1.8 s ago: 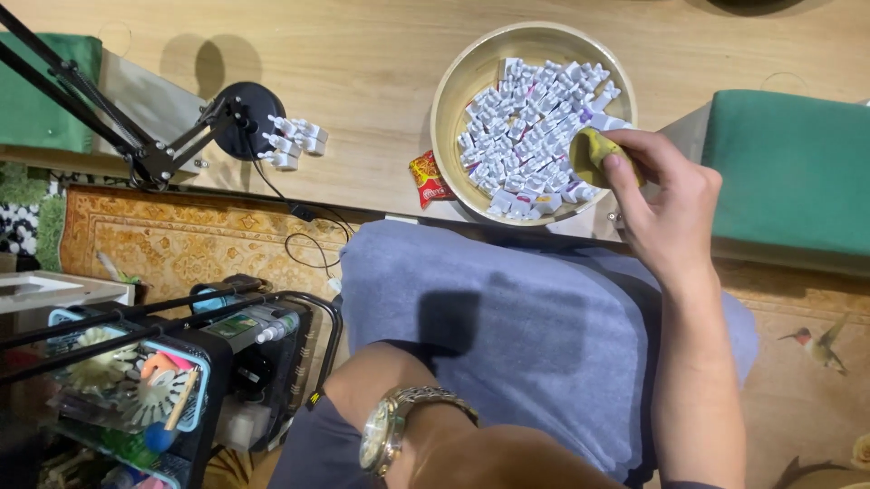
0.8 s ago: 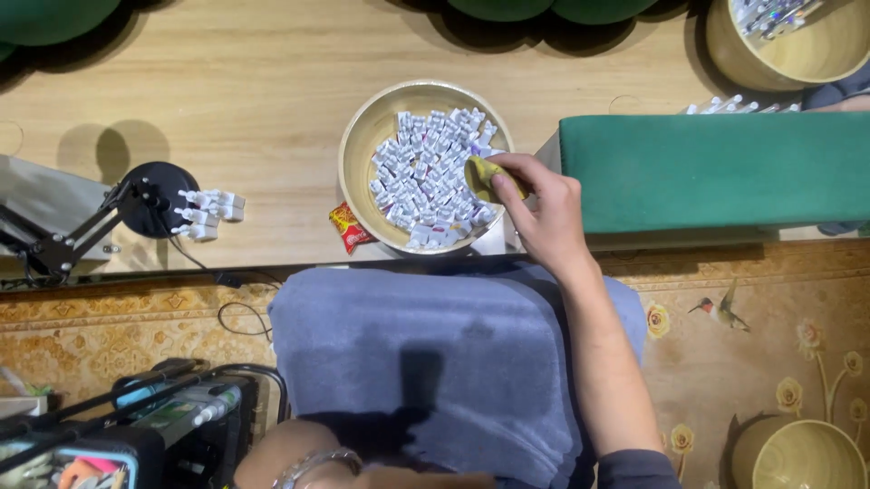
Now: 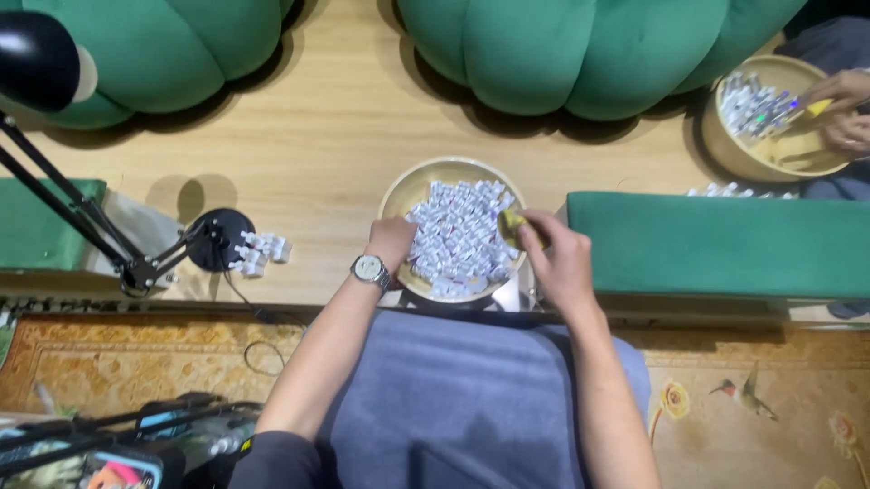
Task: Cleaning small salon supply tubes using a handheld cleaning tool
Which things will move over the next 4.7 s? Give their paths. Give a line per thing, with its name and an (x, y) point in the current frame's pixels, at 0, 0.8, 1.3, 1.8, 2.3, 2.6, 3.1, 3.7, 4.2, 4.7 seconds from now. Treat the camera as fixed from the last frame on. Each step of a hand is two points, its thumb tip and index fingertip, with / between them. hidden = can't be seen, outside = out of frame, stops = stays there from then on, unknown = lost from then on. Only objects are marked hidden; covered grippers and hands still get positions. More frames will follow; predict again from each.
round yellow sponge: (511, 225) (506, 230) (510, 219) (466, 229) (474, 215) (446, 222) (445, 243) (458, 231) (440, 230) (484, 210)
small white polish bottle: hidden (406, 232) (463, 234) (448, 219) (420, 208) (434, 214) (410, 193) (426, 225) (422, 231) (433, 227)
left hand: (405, 233)/(409, 237) (403, 235)/(405, 229) (463, 214)/(460, 217) (447, 209)/(450, 213) (396, 186)/(404, 192) (430, 200)/(432, 206) (376, 175)/(383, 182) (398, 203)/(405, 203) (400, 204)/(407, 205) (428, 212)/(426, 220)
right hand: (520, 229)/(516, 217) (515, 233)/(507, 219) (523, 221)/(519, 205) (477, 235)/(467, 219) (486, 222)/(477, 208) (461, 234)/(446, 224) (464, 249)/(449, 240) (468, 227)/(463, 212) (448, 230)/(434, 221) (502, 212)/(496, 198)

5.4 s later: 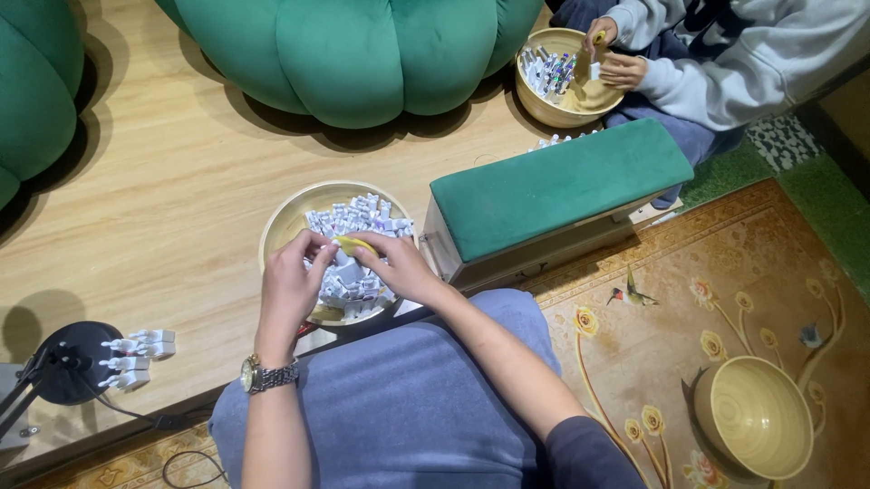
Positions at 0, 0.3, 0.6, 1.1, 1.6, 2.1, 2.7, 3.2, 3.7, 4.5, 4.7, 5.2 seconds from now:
round yellow sponge: (353, 246) (351, 244) (350, 244) (361, 251) (371, 226) (367, 228) (361, 232) (371, 225) (355, 219) (304, 293) (292, 300) (288, 289)
small white polish bottle: (344, 266) (331, 264) (352, 274) (340, 259) (359, 239) (354, 241) (344, 250) (340, 248) (332, 247) (262, 294) (254, 302) (249, 287)
teal pen: hidden hidden hidden hidden hidden (526, 313) (526, 313) (526, 313) (526, 313) (526, 313) (526, 313) (515, 289)
left hand: (340, 248)/(334, 249) (327, 250)/(323, 254) (352, 255)/(350, 257) (343, 249)/(336, 246) (365, 246)/(367, 265) (359, 251)/(358, 261) (357, 252)/(344, 260) (351, 253)/(337, 253) (339, 235)/(347, 246) (281, 291)/(276, 293) (277, 297)/(268, 288) (271, 279)/(265, 282)
right hand: (357, 244)/(339, 232) (361, 236)/(344, 224) (353, 243)/(336, 235) (343, 267)/(342, 240) (359, 236)/(363, 202) (360, 237)/(363, 203) (356, 234)/(358, 220) (376, 226)/(375, 210) (359, 247)/(349, 244) (542, 307)/(541, 311) (510, 365)/(510, 363) (484, 345)/(490, 349)

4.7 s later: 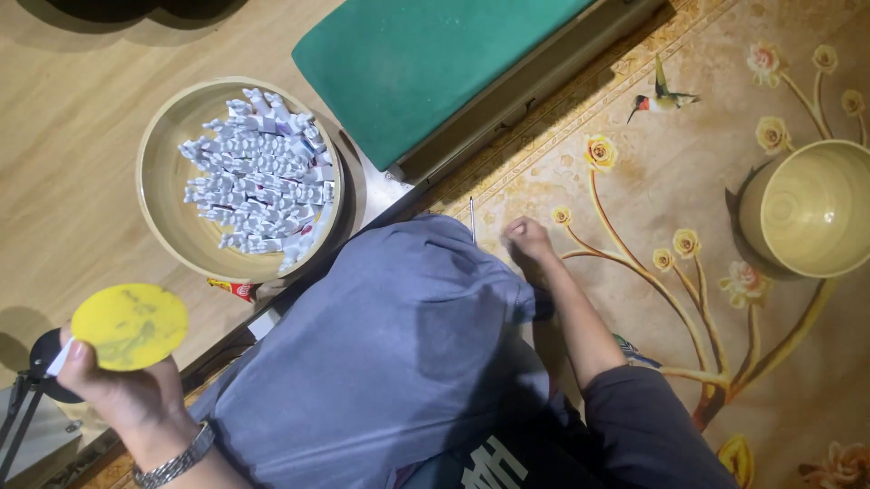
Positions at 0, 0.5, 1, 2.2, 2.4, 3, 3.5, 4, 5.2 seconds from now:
round yellow sponge: (129, 326) (105, 323) (130, 284) (117, 260) (113, 256) (131, 248) (137, 246) (120, 252) (102, 246)
small white polish bottle: (61, 360) (26, 356) (39, 319) (42, 287) (40, 284) (56, 273) (62, 273) (44, 280) (53, 276)
teal pen: (472, 219) (457, 196) (604, 184) outside (24, 215) (29, 175) (65, 181) (176, 37) (346, 49)
left hand: (83, 348)/(94, 320) (42, 341)/(75, 322) (62, 308)/(88, 275) (49, 267)/(83, 277) (43, 263)/(78, 273) (63, 256)/(94, 263) (70, 257)/(100, 264) (54, 259)/(85, 269) (51, 256)/(96, 265)
right hand: (509, 234)/(509, 231) (476, 219)/(484, 221) (612, 137)/(631, 91) outside/(325, 84) outside/(331, 79) (245, 35)/(208, 39) (236, 32)/(215, 66) (266, 11)/(269, 7) (87, 264)/(31, 215)

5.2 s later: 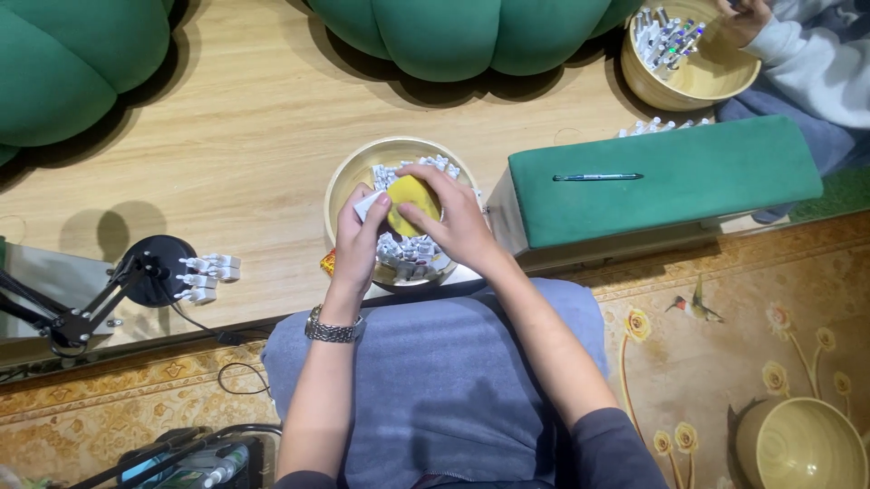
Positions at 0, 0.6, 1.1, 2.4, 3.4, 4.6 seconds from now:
round yellow sponge: (411, 204) (476, 173) (436, 179) (424, 185) (468, 169) (445, 184)
small white polish bottle: (368, 205) (421, 205) (413, 205) (399, 210) (423, 216) (419, 209)
left hand: (386, 194)/(387, 212) (414, 204)/(426, 207) (424, 214)/(421, 198) (408, 204)/(419, 196) (427, 219)/(438, 201) (422, 215)/(428, 204)
right hand: (397, 209)/(398, 170) (484, 166)/(493, 155) (434, 186)/(428, 167) (448, 189)/(426, 182) (473, 166)/(470, 155) (468, 180)/(464, 164)

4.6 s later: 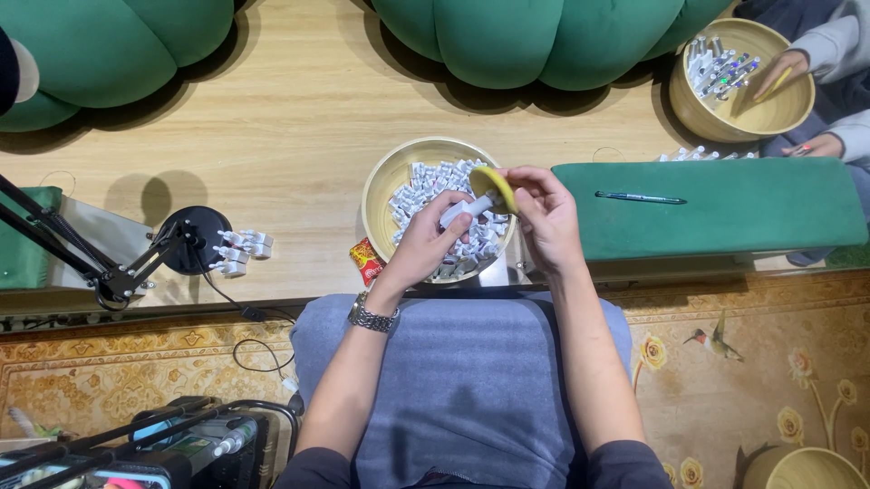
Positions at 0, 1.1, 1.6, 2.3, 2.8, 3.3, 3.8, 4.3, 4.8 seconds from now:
round yellow sponge: (493, 189) (488, 208) (465, 203) (457, 210) (487, 188) (466, 202) (468, 204) (464, 206) (480, 198)
small white polish bottle: (465, 211) hidden (449, 193) (436, 203) (450, 212) (447, 205) (445, 198) (445, 201) (453, 201)
left hand: (469, 216)/(474, 207) (488, 222)/(487, 203) (459, 211)/(458, 186) (443, 214)/(448, 189) (444, 205)/(440, 187) (444, 201)/(442, 186) (447, 199)/(444, 186) (446, 201)/(444, 189) (452, 204)/(448, 196)
right hand: (518, 187)/(514, 171) (486, 207)/(490, 201) (466, 208)/(469, 189) (457, 218)/(454, 192) (489, 192)/(487, 188) (470, 205)/(466, 204) (471, 208)/(470, 187) (463, 213)/(463, 197) (475, 208)/(482, 185)

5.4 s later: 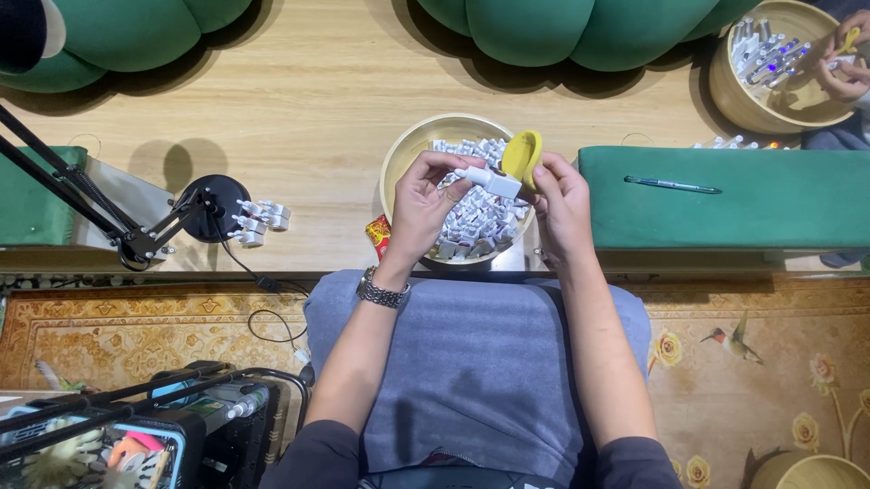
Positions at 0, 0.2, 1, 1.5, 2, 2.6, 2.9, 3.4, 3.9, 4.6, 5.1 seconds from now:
round yellow sponge: (522, 159) (506, 177) (514, 182) (526, 166) (504, 181) (514, 161) (517, 175) (522, 176) (539, 164) (504, 164) (529, 157)
left hand: (471, 178)/(464, 164) (473, 176)/(466, 165) (482, 181)/(479, 172) (484, 185)/(485, 176) (496, 194)/(504, 189) (484, 181)/(480, 173) (484, 185)/(476, 175) (485, 186)/(477, 174) (462, 175)/(452, 163) (473, 177)/(465, 164) (476, 174)/(469, 162)
right hand: (537, 166)/(525, 154) (505, 183)/(508, 155) (510, 186)/(502, 166) (520, 172)/(523, 150) (505, 189)/(493, 165) (520, 172)/(523, 143) (504, 176)/(504, 162) (514, 183)/(515, 168) (553, 163)/(532, 141) (528, 177)/(507, 148) (534, 172)/(519, 163)

